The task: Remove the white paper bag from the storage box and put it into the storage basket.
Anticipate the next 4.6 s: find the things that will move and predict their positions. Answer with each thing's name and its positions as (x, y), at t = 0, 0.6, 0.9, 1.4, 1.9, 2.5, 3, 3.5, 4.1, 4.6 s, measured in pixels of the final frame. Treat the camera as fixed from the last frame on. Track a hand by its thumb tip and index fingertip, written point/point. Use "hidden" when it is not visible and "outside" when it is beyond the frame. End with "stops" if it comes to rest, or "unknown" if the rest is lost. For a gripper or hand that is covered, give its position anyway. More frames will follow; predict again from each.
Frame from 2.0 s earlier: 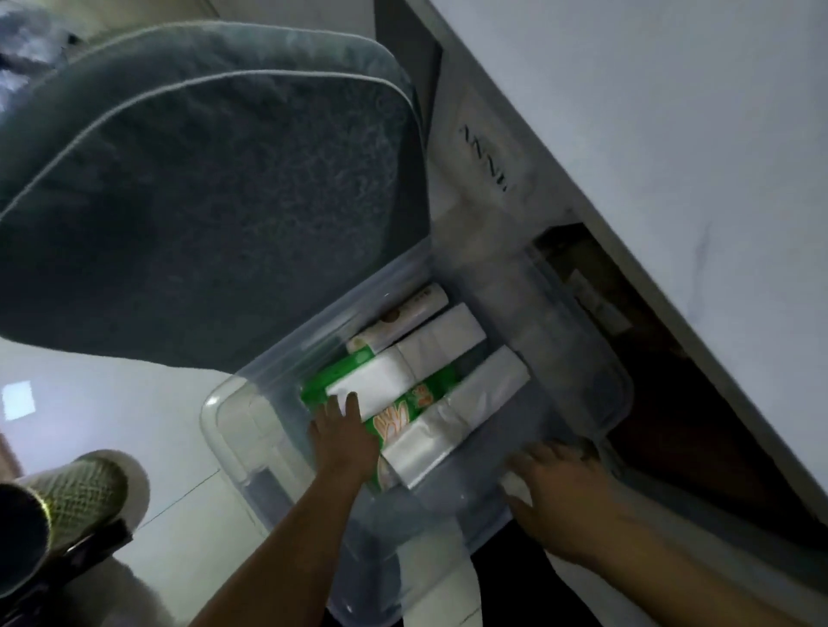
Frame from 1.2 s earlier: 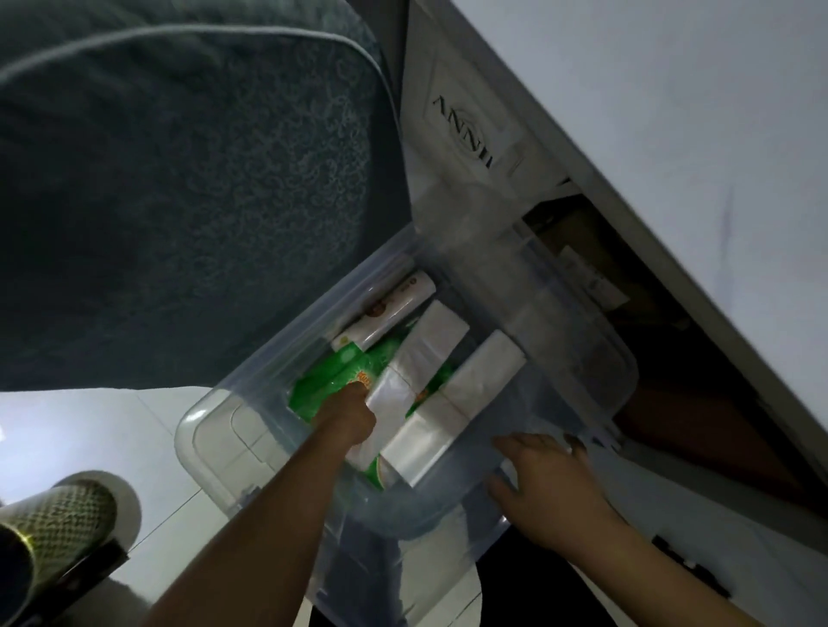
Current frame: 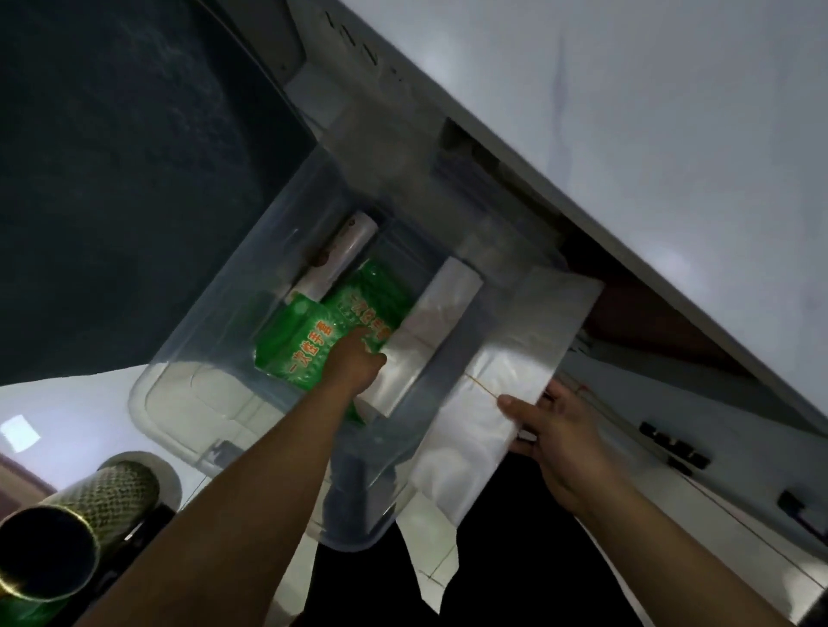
white bag bundle with rubber band: (499, 392) (505, 393) (499, 403) (458, 455) outside outside outside outside outside outside
white bag bundle with rubber band: (418, 339) (424, 336) (389, 349) (272, 465) outside outside outside outside outside outside
left hand: (386, 359)/(372, 333) (414, 337)/(398, 311) (381, 377)/(363, 353) (281, 461)/(228, 442) outside/(370, 580) outside outside outside outside outside
right hand: (497, 402)/(502, 379) (508, 406)/(507, 375) (504, 403)/(498, 371) (463, 451)/(451, 421) outside outside outside outside outside outside

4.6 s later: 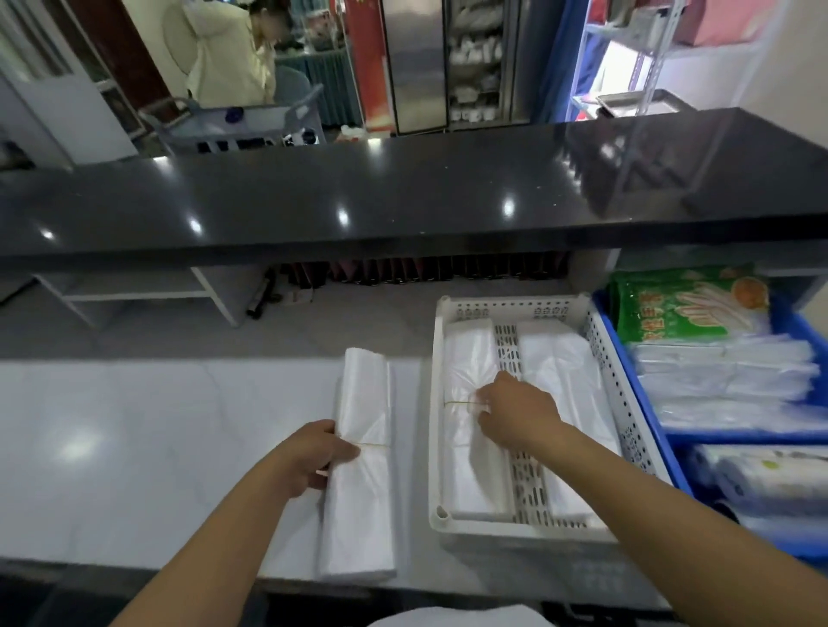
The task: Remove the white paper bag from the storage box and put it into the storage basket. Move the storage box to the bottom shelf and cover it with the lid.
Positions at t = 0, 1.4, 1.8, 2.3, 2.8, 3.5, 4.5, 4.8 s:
white bag bundle with rubber band: (361, 458) (501, 400) (483, 415) (482, 414) stops
left hand: (356, 456)/(356, 445) (448, 427)/(465, 410) (448, 429)/(464, 412) (446, 430)/(463, 416) (341, 477)/(318, 423) outside outside outside
right hand: (483, 408)/(479, 409) (510, 383)/(509, 364) (489, 415)/(500, 378) (486, 418)/(501, 399) (432, 438)/(435, 375) outside outside outside

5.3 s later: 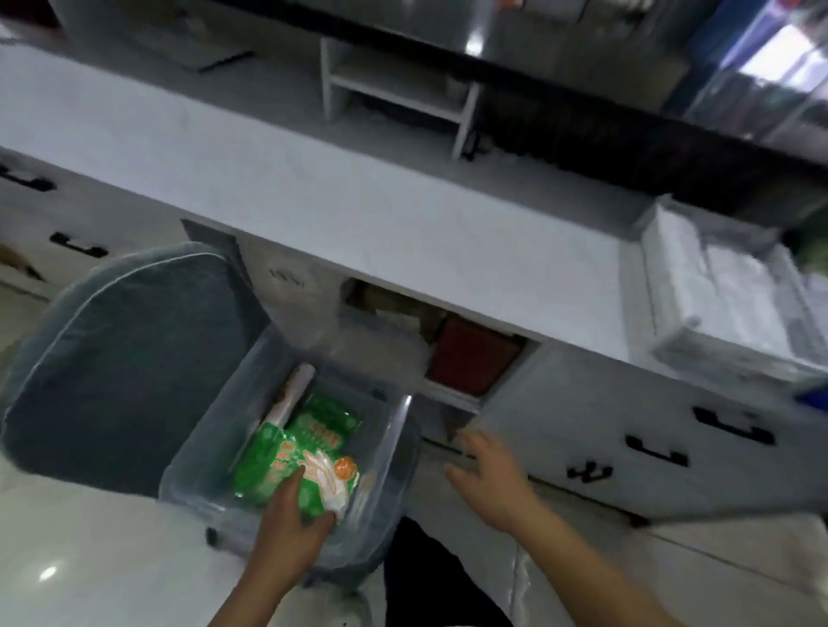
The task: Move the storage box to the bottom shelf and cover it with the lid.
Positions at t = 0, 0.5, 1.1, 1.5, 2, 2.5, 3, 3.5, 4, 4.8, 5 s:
clear plastic storage box: (295, 452) (295, 452) (309, 431) (301, 453) (288, 481) (341, 540) outside outside outside outside outside
left hand: (333, 519)/(306, 466) (367, 515)/(327, 477) (270, 521)/(249, 523) (232, 594)/(203, 581) outside outside (371, 542)/(373, 535) (722, 545)/(707, 533) outside outside outside
right hand: (443, 463)/(458, 427) (531, 534)/(551, 492) (406, 423)/(403, 399) (337, 367)/(345, 347) (341, 381)/(344, 376) (416, 403)/(426, 417) outside outside outside outside outside

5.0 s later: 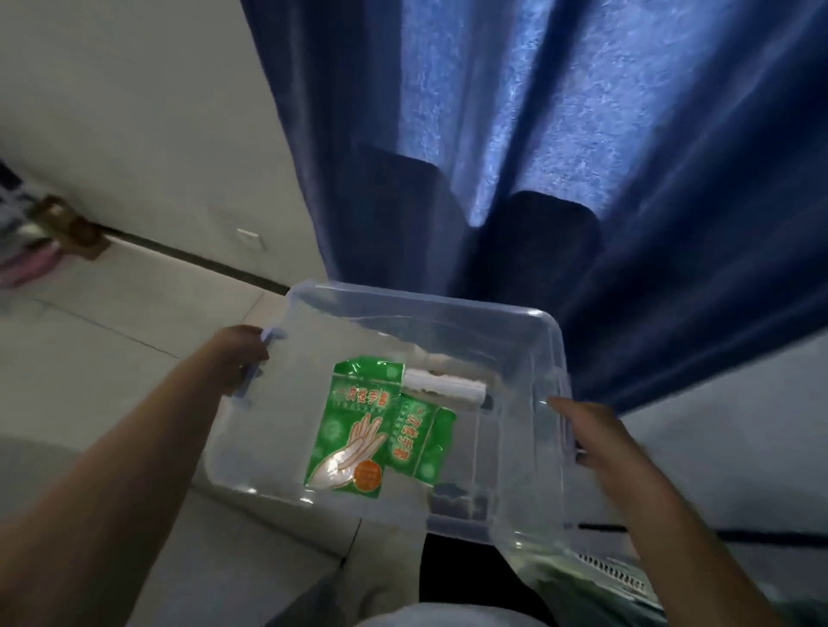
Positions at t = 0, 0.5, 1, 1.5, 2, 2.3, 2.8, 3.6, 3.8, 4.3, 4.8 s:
clear plastic storage box: (395, 416) (273, 281) (70, 191) outside outside outside outside outside outside outside outside
left hand: (268, 358)/(284, 347) (124, 386)/(108, 367) outside outside outside outside outside outside outside outside outside
right hand: (546, 400)/(549, 415) (350, 230)/(358, 234) (180, 148)/(188, 152) outside outside outside outside outside outside outside outside

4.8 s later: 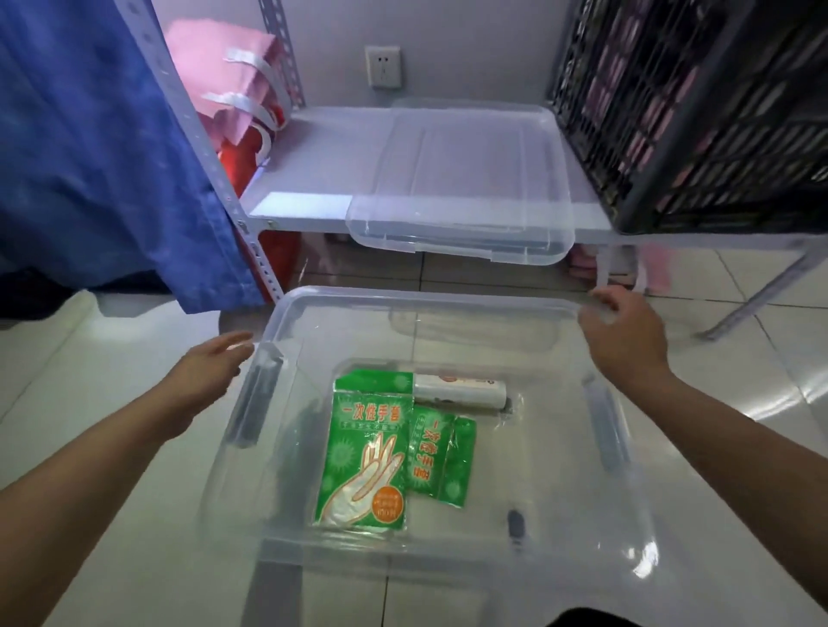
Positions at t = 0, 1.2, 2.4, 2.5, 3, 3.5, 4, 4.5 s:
clear plastic storage box: (430, 433) (430, 433) (430, 433) (430, 433) (429, 460) (431, 460) (435, 460) (460, 370)
clear plastic lid: (463, 181) outside (425, 421) (424, 420) (419, 417) (421, 415) (428, 401) (448, 263)
left hand: (256, 338)/(255, 333) (250, 191)/(232, 179) (262, 399)/(253, 388) (258, 398)/(246, 390) (256, 405)/(238, 394) (253, 416)/(245, 394) (210, 508)/(229, 458) (107, 407)/(148, 347)
right hand: (577, 310)/(584, 297) outside (595, 441)/(608, 424) (601, 424)/(626, 401) (598, 429)/(621, 424) (598, 420)/(612, 413) (635, 512)/(622, 461) (765, 379)/(722, 318)

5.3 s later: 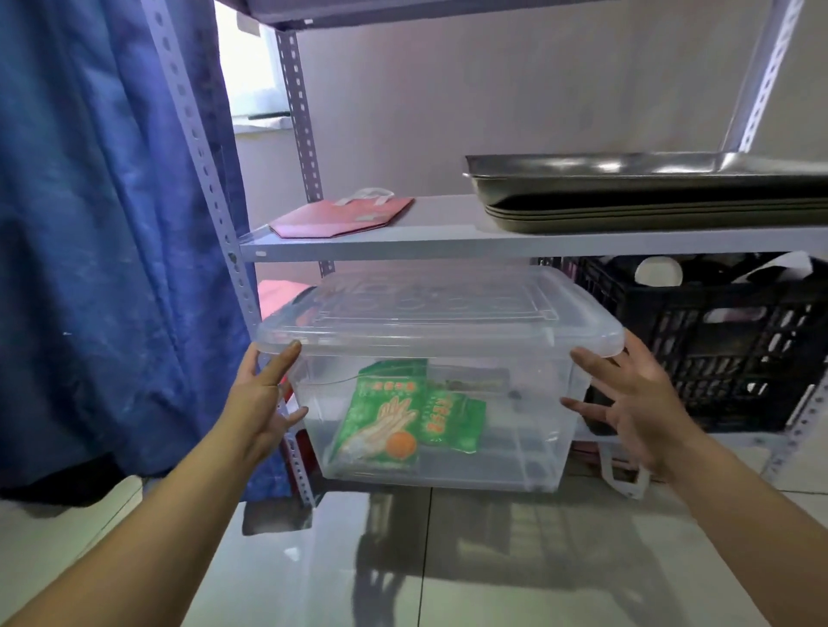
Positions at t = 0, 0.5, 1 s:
clear plastic storage box: (437, 401) (432, 367) (423, 347)
clear plastic lid: (437, 305) (428, 289) (423, 288)
left hand: (300, 342)/(288, 328) (320, 314)/(295, 310) (338, 351)/(335, 295)
right hand: (572, 354)/(588, 321) (546, 311)/(558, 297) (531, 339)/(538, 295)

